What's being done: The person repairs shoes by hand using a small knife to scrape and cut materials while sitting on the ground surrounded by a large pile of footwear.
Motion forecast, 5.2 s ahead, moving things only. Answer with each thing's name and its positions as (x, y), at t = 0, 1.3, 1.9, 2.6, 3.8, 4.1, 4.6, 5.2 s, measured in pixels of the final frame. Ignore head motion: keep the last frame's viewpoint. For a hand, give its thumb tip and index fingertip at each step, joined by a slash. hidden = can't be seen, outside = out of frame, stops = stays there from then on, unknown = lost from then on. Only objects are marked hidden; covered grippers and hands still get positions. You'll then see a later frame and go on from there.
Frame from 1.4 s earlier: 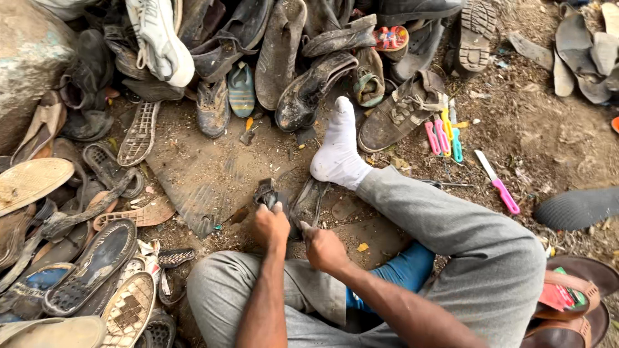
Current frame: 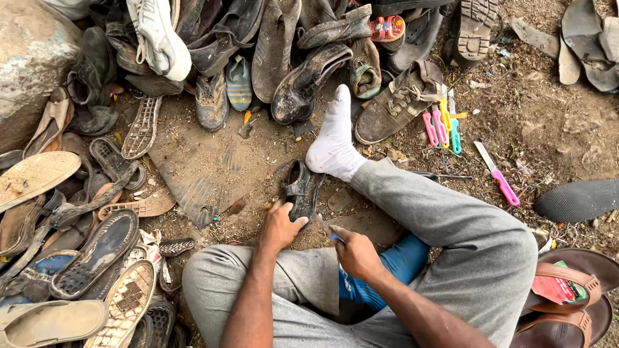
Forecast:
small blue-handled knife: (331, 233) (326, 229) (326, 230) (352, 174) (313, 207) (340, 186) (316, 204) (301, 196)
dusty black leather shoe: (308, 83) (308, 83) (308, 83) (308, 83) (280, 193) (284, 188) (295, 186) (294, 169)
left hand: (305, 221)/(294, 210) (287, 220)/(282, 220) (351, 160)/(345, 147) (94, 263)/(78, 253) (228, 200)/(238, 200) (254, 200)/(244, 184) (275, 199)/(272, 195) (286, 185)/(286, 189)
right hand: (335, 239)/(331, 226) (336, 239)/(328, 228) (336, 237)/(328, 228) (342, 183)/(347, 181) (297, 218)/(302, 228) (342, 198)/(342, 214) (324, 214)/(327, 217) (308, 211)/(310, 198)

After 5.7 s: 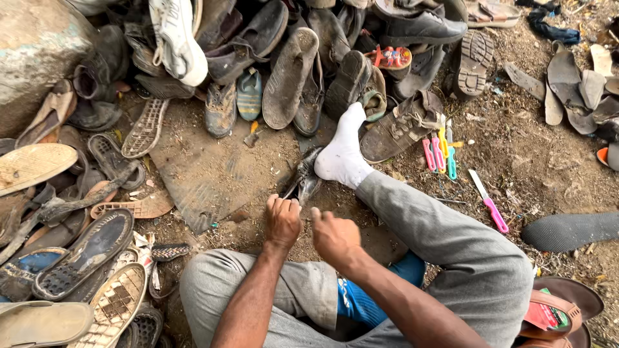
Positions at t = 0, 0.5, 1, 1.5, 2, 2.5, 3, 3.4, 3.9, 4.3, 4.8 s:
small blue-handled knife: (307, 203) (301, 200) (304, 207) (310, 224) (307, 233) (330, 237) (334, 237) (338, 253) (361, 236) (347, 217) (337, 221)
dusty black leather shoe: (303, 180) (298, 178) (302, 179) (304, 181) (308, 179) (324, 183) (329, 188) (335, 190) (301, 203) (284, 220) (284, 217)
left hand: (298, 204)/(296, 205) (291, 203)/(294, 204) (293, 200)/(293, 201) (296, 202)/(297, 202) (305, 206)/(303, 203) (328, 208)/(330, 206) (337, 209)/(341, 206) (327, 218)/(338, 220) (350, 221)/(347, 222) (344, 199)/(337, 201) (341, 191)/(331, 194)
right hand: (321, 229)/(315, 211) (309, 218)/(308, 207) (317, 228)/(310, 211) (317, 237)/(314, 228) (310, 248)/(311, 241) (326, 249)/(328, 243) (333, 237)/(338, 230) (337, 261)/(341, 247) (357, 240)/(358, 226) (349, 223)/(346, 216) (336, 230)/(336, 221)

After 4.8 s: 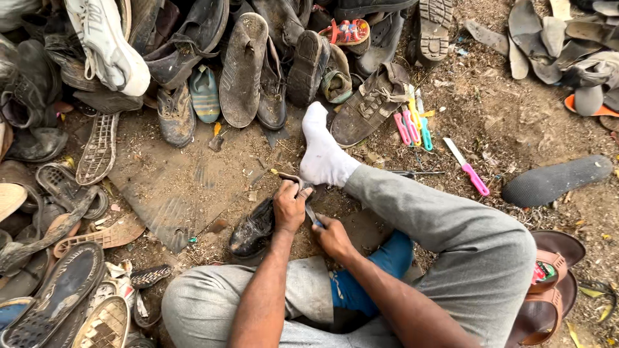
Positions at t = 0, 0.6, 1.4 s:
small blue-handled knife: (314, 218) (303, 202) (296, 229)
dusty black leather shoe: (259, 222) (270, 217) (273, 218)
left hand: (312, 189)/(303, 193) (281, 189)/(279, 192) (282, 185)/(271, 196)
right hand: (314, 228)/(313, 218) (311, 209)/(306, 203) (299, 232)/(294, 221)

